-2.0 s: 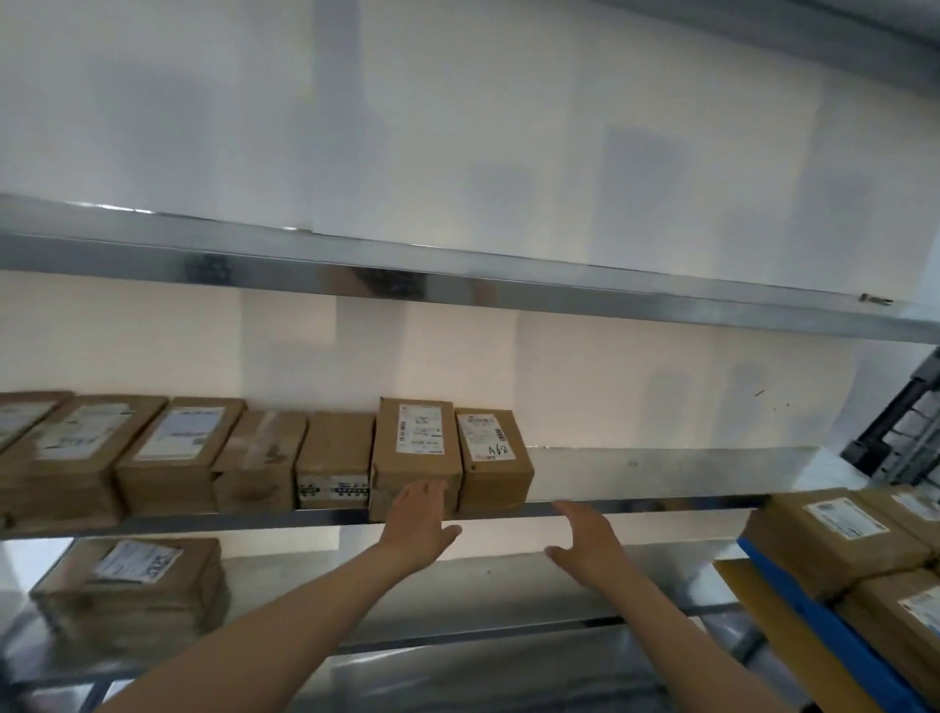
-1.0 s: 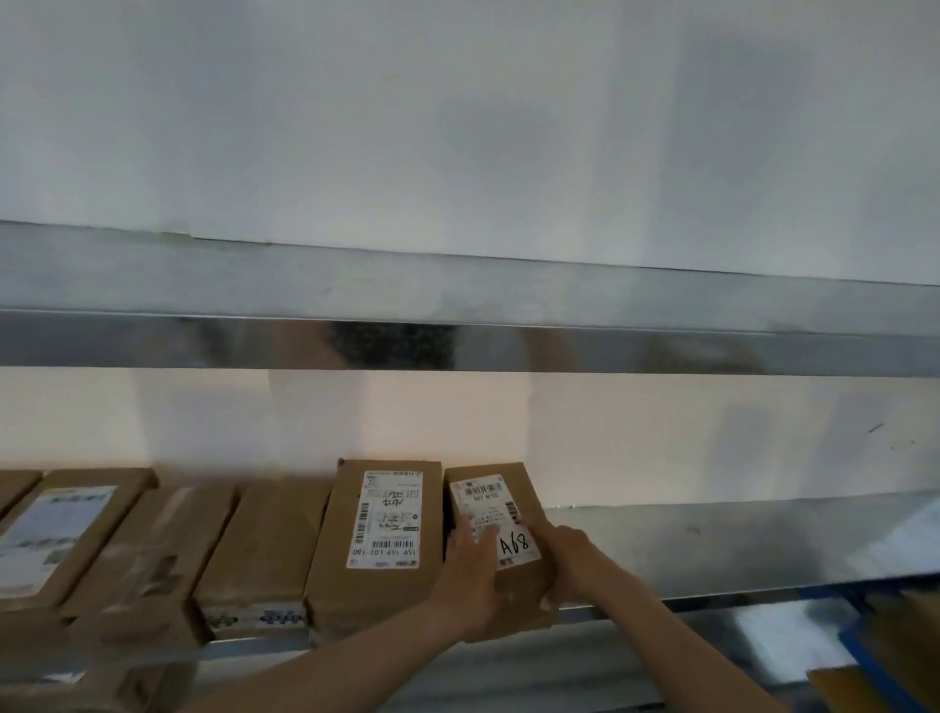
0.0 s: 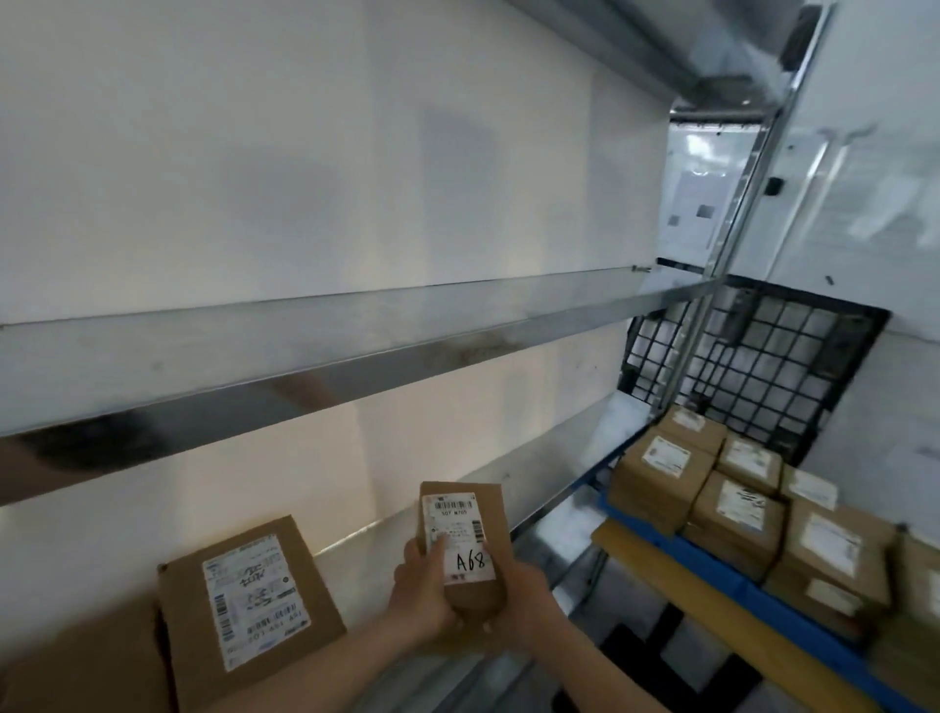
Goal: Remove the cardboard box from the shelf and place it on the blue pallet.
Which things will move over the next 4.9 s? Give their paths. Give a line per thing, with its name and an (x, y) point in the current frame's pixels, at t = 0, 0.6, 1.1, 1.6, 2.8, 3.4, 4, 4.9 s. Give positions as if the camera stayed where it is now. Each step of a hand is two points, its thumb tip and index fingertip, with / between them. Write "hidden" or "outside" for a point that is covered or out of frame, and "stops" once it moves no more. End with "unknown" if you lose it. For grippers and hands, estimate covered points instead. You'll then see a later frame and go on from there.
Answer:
small cardboard box marked A68: (464, 547) (646, 514) (728, 474) (721, 422) (706, 406) (700, 412) stops
tall cardboard box with white label: (250, 617) (250, 617) (250, 617) (250, 617) (250, 617) (250, 617) (250, 617) (266, 629)
left hand: (465, 574)/(445, 538) (654, 559)/(624, 478) (731, 510)/(713, 447) (714, 438)/(712, 396) (692, 418)/(698, 389) (658, 477)/(639, 447) (479, 554)/(447, 507) outside/(212, 652)
right hand: (478, 610)/(477, 547) (667, 568)/(675, 501) (751, 516)/(754, 469) (735, 441)/(743, 414) (721, 415)/(722, 395) (706, 464)/(692, 439) (543, 506)/(523, 471) (309, 701)/(305, 622)

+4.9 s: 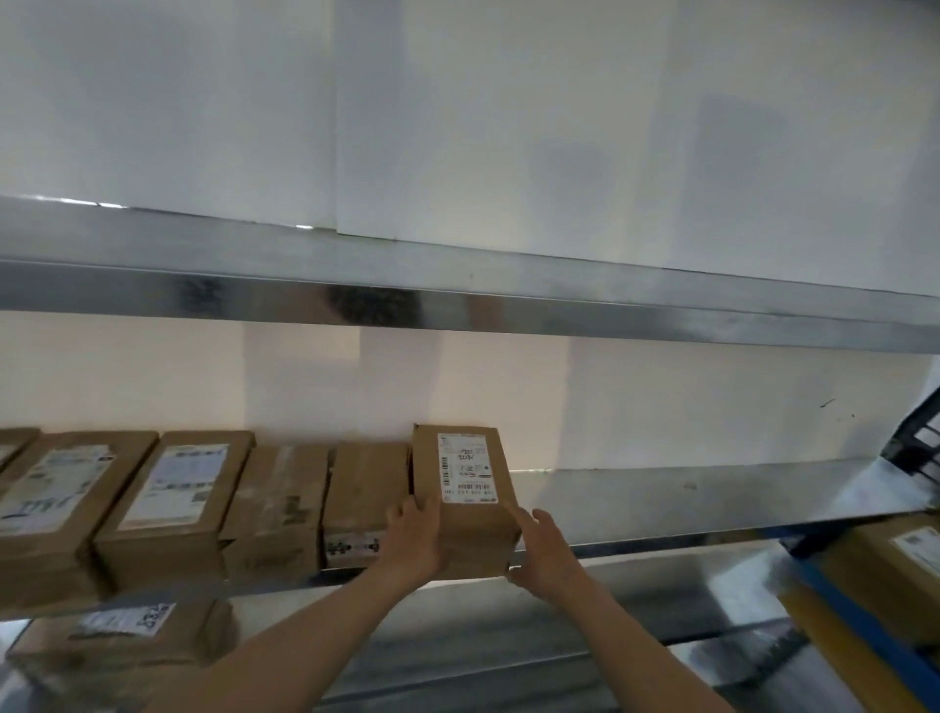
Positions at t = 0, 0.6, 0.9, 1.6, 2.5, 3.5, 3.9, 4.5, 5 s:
tall cardboard box with white label: (464, 497) (462, 492) (470, 506) (629, 571) outside outside outside outside outside
left hand: (441, 552)/(436, 486) (431, 531)/(434, 490) (452, 543)/(444, 488) (603, 624)/(603, 538) outside outside outside outside (887, 510)/(856, 459)
right hand: (487, 548)/(495, 499) (485, 543)/(490, 485) (492, 553)/(497, 495) (648, 650)/(670, 581) outside outside outside outside (912, 510)/(899, 474)

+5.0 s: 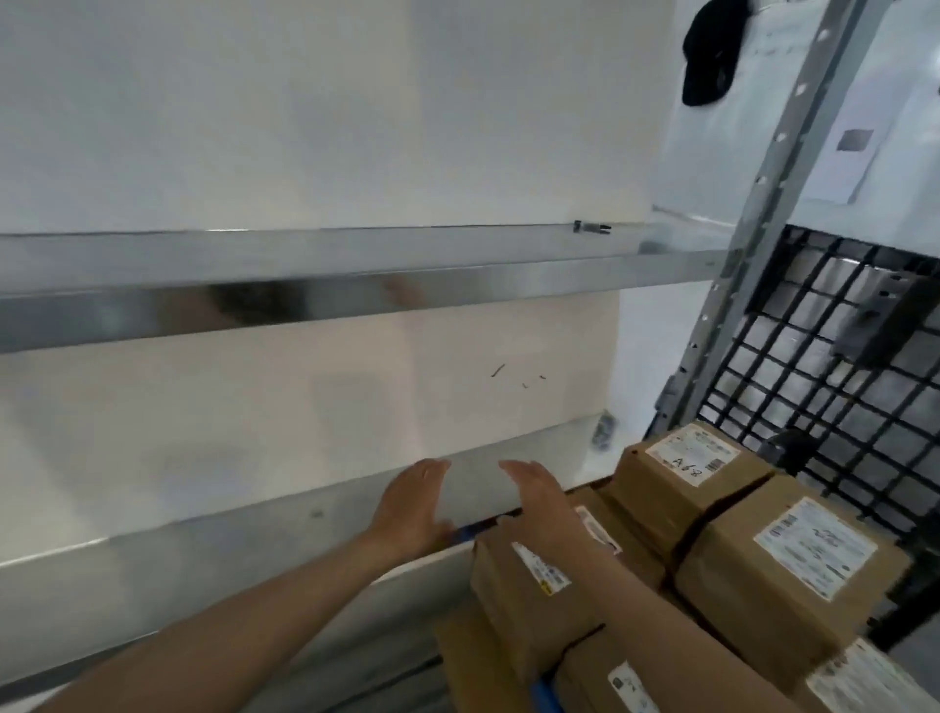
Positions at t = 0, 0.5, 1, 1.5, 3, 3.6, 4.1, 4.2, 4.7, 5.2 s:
small plain-topped cardboard box with end label: outside outside outside outside outside outside outside outside outside (938, 702)
left hand: (465, 517)/(450, 452) outside outside outside outside outside outside outside outside (901, 696)/(926, 638)
right hand: (495, 510)/(501, 460) (73, 621)/(97, 528) outside outside outside outside outside outside outside outside

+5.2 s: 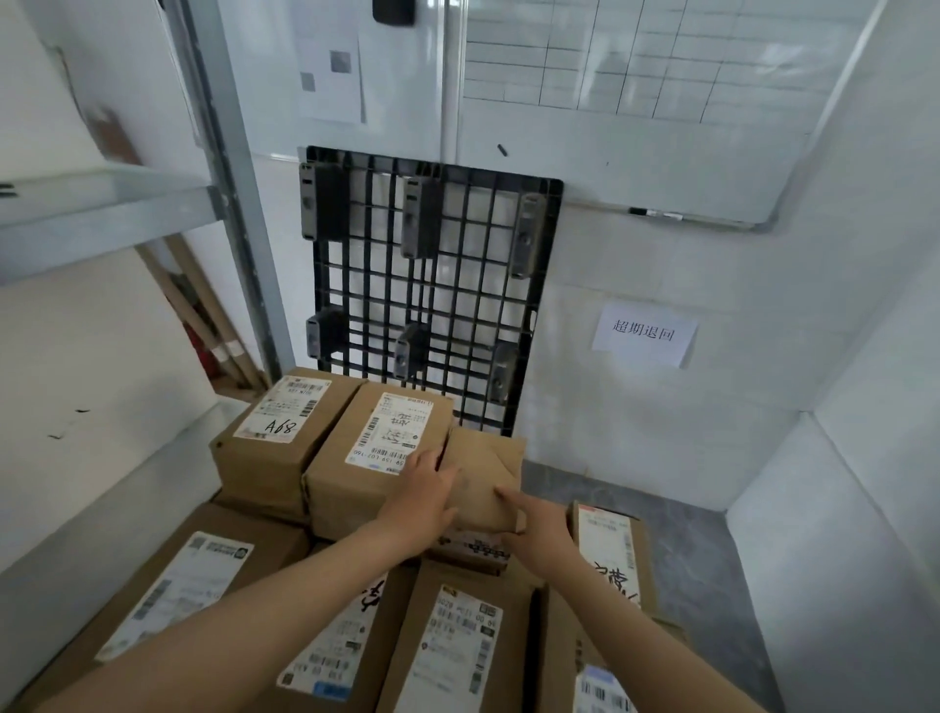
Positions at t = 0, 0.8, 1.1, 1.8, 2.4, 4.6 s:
left hand: (461, 503)/(463, 452) (297, 644)/(274, 585) outside unknown
right hand: (496, 536)/(498, 483) (362, 615)/(345, 526) outside unknown

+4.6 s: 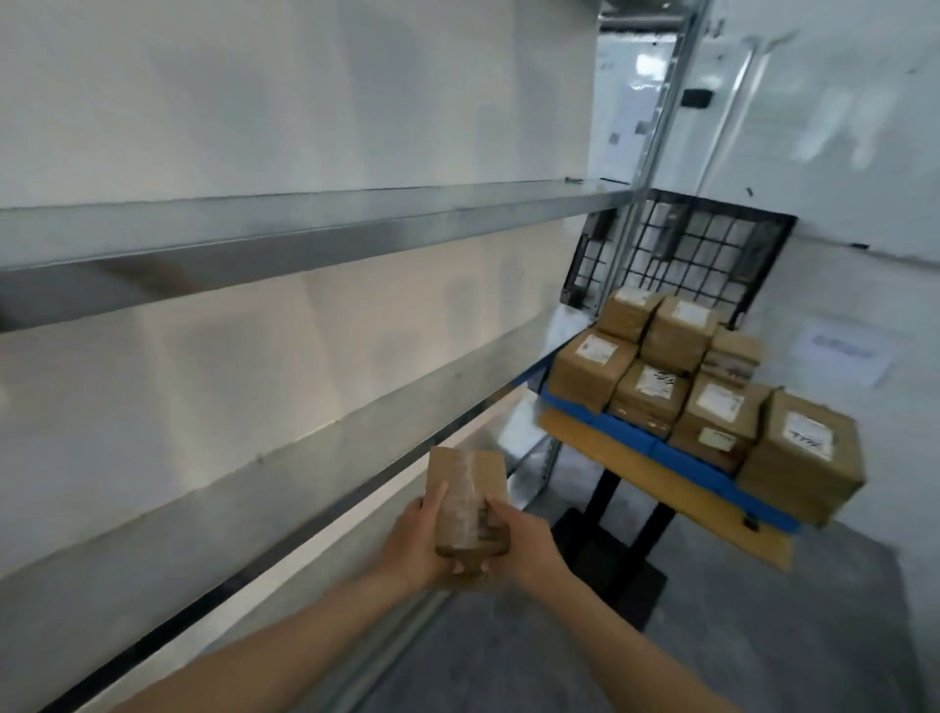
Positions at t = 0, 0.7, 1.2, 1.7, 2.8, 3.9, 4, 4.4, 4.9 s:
small cardboard box with clear tape: (467, 507) (763, 451) (819, 348) (808, 343) (778, 370) stops
left hand: (468, 551)/(451, 485) (758, 488)/(744, 416) (811, 365)/(806, 320) (806, 358)/(799, 321) (750, 358)/(745, 343) (526, 422)/(499, 383) (502, 455)/(469, 414) (347, 637)/(273, 599) outside
right hand: (479, 560)/(483, 499) (768, 485)/(786, 446) (819, 368)/(840, 342) (820, 358)/(827, 337) (773, 359)/(769, 336) (554, 414)/(529, 375) (531, 442)/(503, 398) (406, 577)/(356, 520) outside

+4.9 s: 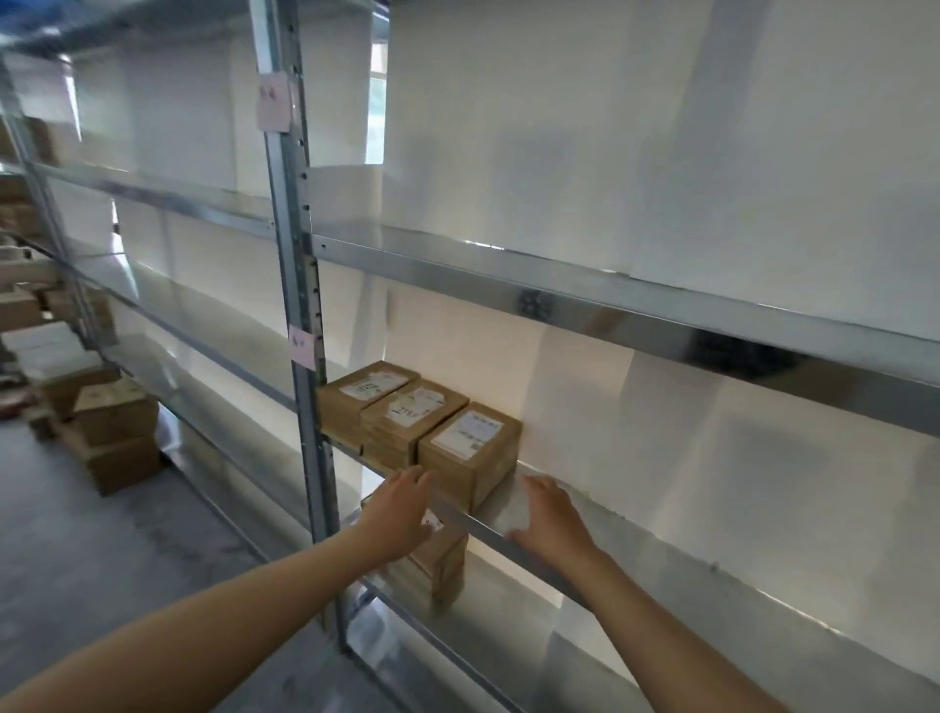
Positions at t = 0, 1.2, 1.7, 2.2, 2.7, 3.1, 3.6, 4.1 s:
cardboard box with bluish-white label: (468, 451) (470, 445) (509, 474) (607, 544) outside hidden hidden hidden
left hand: (435, 521)/(437, 473) (441, 461)/(464, 421) (477, 498)/(514, 449) (562, 576)/(616, 521) outside unknown
right hand: (501, 527)/(516, 470) (459, 466)/(480, 432) (495, 509)/(525, 471) (575, 590)/(633, 553) outside unknown

